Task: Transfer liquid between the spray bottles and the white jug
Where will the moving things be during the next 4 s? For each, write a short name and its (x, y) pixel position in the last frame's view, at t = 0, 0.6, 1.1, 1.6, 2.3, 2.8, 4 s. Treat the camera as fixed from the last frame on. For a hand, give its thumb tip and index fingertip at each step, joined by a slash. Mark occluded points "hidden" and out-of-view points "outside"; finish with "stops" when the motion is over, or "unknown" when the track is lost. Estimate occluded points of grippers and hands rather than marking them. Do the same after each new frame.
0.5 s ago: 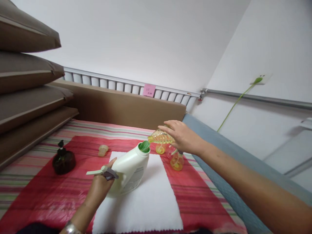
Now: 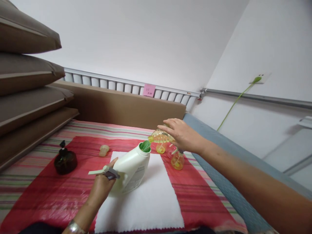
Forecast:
ribbed yellow bottle: (161, 136) (159, 135) (157, 134) (156, 134) (155, 133) (156, 133) (125, 214)
gray and pale green spray head: (109, 173) (107, 173) (108, 173) (108, 173) (105, 174) (104, 173) (52, 179)
left hand: (114, 174)/(116, 159) (115, 173)/(115, 159) (114, 174)/(115, 159) (115, 174)/(115, 159) (115, 172)/(115, 159) (113, 173)/(113, 160) (91, 167)/(86, 144)
right hand: (172, 136)/(158, 127) (173, 133)/(157, 128) (169, 131)/(152, 129) (164, 131)/(150, 129) (168, 131)/(151, 127) (167, 135)/(154, 123) outside/(129, 193)

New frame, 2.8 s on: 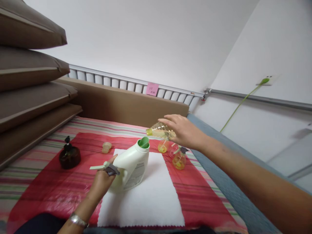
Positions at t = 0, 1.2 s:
white detergent jug: (131, 166) (137, 168)
ribbed yellow bottle: (161, 131) (129, 209)
gray and pale green spray head: (109, 169) (66, 171)
left hand: (117, 170)/(117, 157) (101, 162)/(95, 140)
right hand: (172, 134)/(160, 122) outside/(133, 190)

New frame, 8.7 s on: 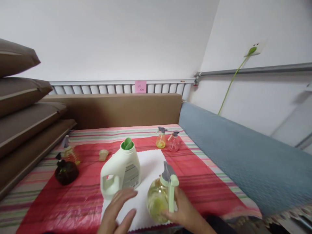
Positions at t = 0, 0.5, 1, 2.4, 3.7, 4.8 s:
smooth yellow bottle: (159, 200) outside outside (141, 225) (140, 220) (143, 217)
gray and pale green spray head: (169, 175) (135, 209) (130, 224) (125, 191) (125, 176) (82, 187)
left hand: (139, 210)/(139, 194) outside/(148, 215) (150, 227)/(144, 225) (135, 205)/(135, 194) (135, 195)/(132, 181) (106, 187)/(106, 182)

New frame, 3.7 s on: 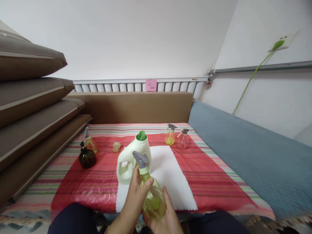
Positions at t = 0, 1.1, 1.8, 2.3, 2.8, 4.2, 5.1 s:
white detergent jug: (133, 156) (133, 156) (133, 156) (133, 156) (133, 156) (138, 159) (142, 159)
smooth yellow bottle: (154, 198) (156, 197) (156, 199) (156, 196) (164, 192) (177, 138) (176, 131)
gray and pale green spray head: (141, 161) (115, 161) (120, 182) (113, 185) hidden (122, 160) (127, 158)
left hand: (151, 175)/(148, 166) (132, 163)/(131, 160) (137, 182)/(136, 181) (133, 190)/(134, 186) unknown
right hand: (159, 185)/(148, 188) (163, 185)/(150, 188) (163, 186)/(150, 189) (163, 185)/(150, 187) (170, 183)/(158, 186) (184, 130)/(176, 131) (181, 121)/(173, 122)

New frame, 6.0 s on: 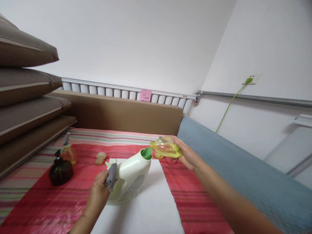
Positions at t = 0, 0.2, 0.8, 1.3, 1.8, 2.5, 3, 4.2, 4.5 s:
smooth yellow bottle: (167, 148) (167, 147) (167, 146) (167, 146) (167, 144) (167, 143) (167, 142) (163, 141) (160, 140)
right hand: (172, 138)/(165, 137) (172, 138)/(166, 137) (173, 137)/(170, 136) (172, 136)/(170, 134) (171, 135)/(170, 132) (171, 133)/(170, 130) (170, 133)/(170, 129) (163, 134)/(165, 126) (159, 136)/(162, 123)

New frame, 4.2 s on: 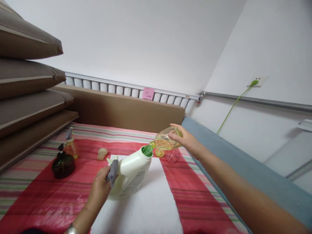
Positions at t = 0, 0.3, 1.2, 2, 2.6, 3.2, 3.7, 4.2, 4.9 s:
white detergent jug: (130, 174) (130, 173) (128, 173) (124, 174) (136, 175) stops
smooth yellow bottle: (167, 139) (164, 138) (155, 138) (157, 188) (130, 219) (133, 214) (128, 217) (124, 219) (126, 216)
gray and pale green spray head: (113, 171) (112, 171) (108, 173) (97, 166) (48, 182) (108, 193) (98, 183) (98, 180) (110, 174)
left hand: (116, 174)/(116, 170) (115, 174)/(115, 171) (112, 177)/(111, 171) (106, 174)/(105, 165) (82, 179)/(77, 162) (123, 193)/(125, 182) (108, 187)/(117, 181) (109, 181)/(117, 184) (121, 184)/(129, 184)
right hand: (168, 133)/(169, 125) (163, 134)/(166, 122) (154, 138)/(157, 120) (164, 178)/(156, 176) (140, 202)/(132, 203) (145, 197)/(133, 194) (140, 223)/(132, 198) (136, 224)/(131, 202) (142, 199)/(116, 219)

